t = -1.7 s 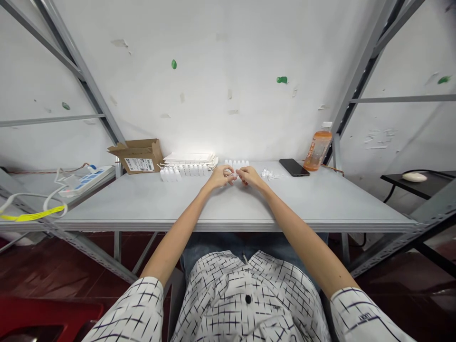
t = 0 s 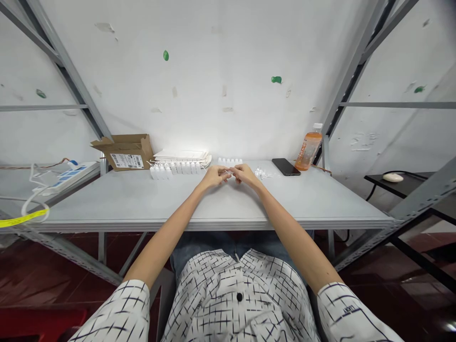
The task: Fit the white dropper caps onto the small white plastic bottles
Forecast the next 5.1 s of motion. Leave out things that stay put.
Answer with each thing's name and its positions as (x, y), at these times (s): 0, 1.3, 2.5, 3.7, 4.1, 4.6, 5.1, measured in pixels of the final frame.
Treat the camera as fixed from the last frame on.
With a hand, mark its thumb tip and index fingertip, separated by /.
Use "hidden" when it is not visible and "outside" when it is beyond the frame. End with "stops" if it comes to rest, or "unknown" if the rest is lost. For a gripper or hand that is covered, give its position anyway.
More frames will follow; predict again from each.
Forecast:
left hand: (232, 176)/(231, 173) (239, 172)/(232, 177) (228, 171)/(229, 174) (228, 172)/(228, 176) (228, 173)/(228, 177) (226, 174)/(227, 179) (226, 176)/(225, 181)

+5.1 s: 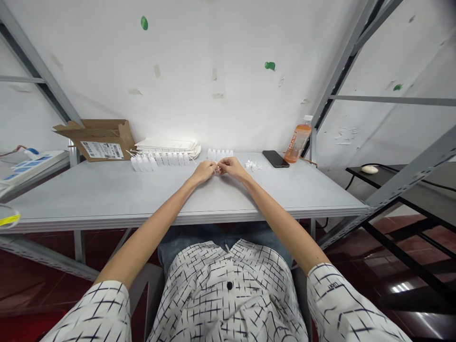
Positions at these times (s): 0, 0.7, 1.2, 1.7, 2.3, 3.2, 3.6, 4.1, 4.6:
small white plastic bottle: (216, 170) (215, 170) (214, 171) (215, 168) (215, 166) (202, 162) (168, 165) (160, 165) (160, 163)
white dropper cap: (218, 166) (217, 167) (216, 167) (217, 165) (214, 160) (202, 157) (168, 159) (159, 158) (158, 156)
left hand: (216, 168)/(215, 173) (214, 168)/(212, 175) (213, 167)/(212, 174) (213, 164)/(214, 171) (212, 162)/(217, 163) (204, 157)/(203, 155) (169, 158)/(168, 156) (161, 160)/(160, 157) (158, 157)/(157, 152)

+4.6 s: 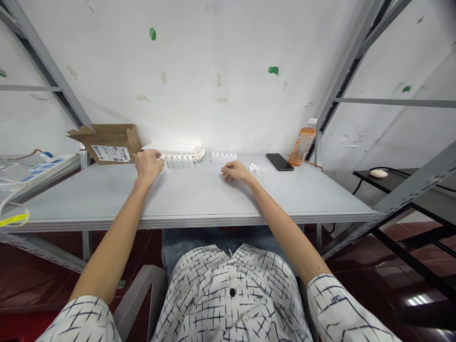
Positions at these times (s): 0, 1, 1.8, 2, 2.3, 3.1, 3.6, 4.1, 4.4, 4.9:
small white plastic bottle: (234, 157) (233, 157) (234, 159) (223, 165) (220, 166) (217, 167) (217, 167) (216, 166) (217, 166) (227, 171)
small white dropper tip: hidden hidden hidden hidden hidden hidden hidden (256, 168) (257, 162) (238, 168)
left hand: (164, 160)/(162, 155) (214, 167)/(212, 172) (218, 166)/(215, 166) (222, 169)/(220, 164) (222, 169)/(220, 169) (218, 170)/(216, 170) (219, 170)/(215, 171) (218, 170)/(215, 170) (218, 170)/(217, 169) (231, 175)/(228, 177)
right hand: (221, 171)/(222, 173) (236, 162)/(235, 150) (234, 157)/(235, 160) (223, 161)/(226, 165) (222, 159)/(224, 166) (254, 165)/(259, 170) (257, 172)/(258, 174) (256, 169)/(258, 170) (256, 162)/(259, 164) (238, 168)/(241, 168)

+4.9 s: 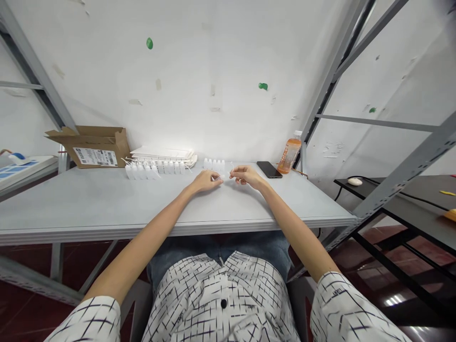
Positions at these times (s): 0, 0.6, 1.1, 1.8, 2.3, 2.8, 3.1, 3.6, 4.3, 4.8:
left hand: (223, 181)/(220, 184) (225, 183)/(221, 187) (226, 184)/(221, 187) (224, 180)/(224, 180) (226, 176)/(226, 173) stops
right hand: (231, 174)/(233, 174) (225, 180)/(229, 179) (223, 182)/(226, 179) (224, 177)/(225, 178) stops

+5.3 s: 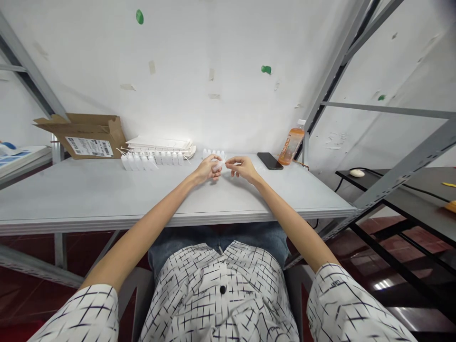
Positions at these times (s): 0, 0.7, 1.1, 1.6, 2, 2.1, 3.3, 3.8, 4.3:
left hand: (222, 162)/(221, 159) (225, 162)/(222, 165) (223, 165)/(220, 166) (222, 168)/(218, 168) (223, 168)/(217, 168) (223, 168)/(217, 168) (221, 167)/(214, 167) (224, 165)/(216, 166) (221, 166)/(220, 167)

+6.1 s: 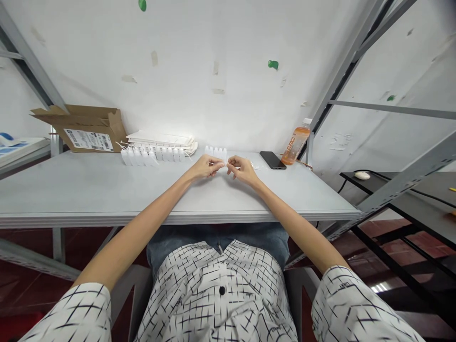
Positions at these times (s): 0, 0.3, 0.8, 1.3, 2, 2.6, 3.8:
small white plastic bottle: (222, 168) (223, 168) (223, 165) (214, 159) (215, 158) (215, 160) (219, 170)
small white dropper tip: (227, 165) (227, 165) (226, 163) (219, 157) (219, 155) (220, 158) (223, 169)
white dropper cap: hidden hidden hidden hidden (245, 162) (238, 161) (226, 168)
left hand: (226, 165)/(226, 169) (226, 166)/(227, 169) (227, 165)/(227, 166) (220, 158)/(221, 158) (220, 158)/(221, 155) (222, 162)/(220, 158) (227, 173)/(222, 169)
right hand: (224, 164)/(228, 166) (224, 164)/(228, 166) (225, 163)/(228, 164) (253, 154)/(249, 153) (247, 163)/(244, 162) (242, 159)/(241, 160) (225, 168)/(226, 168)

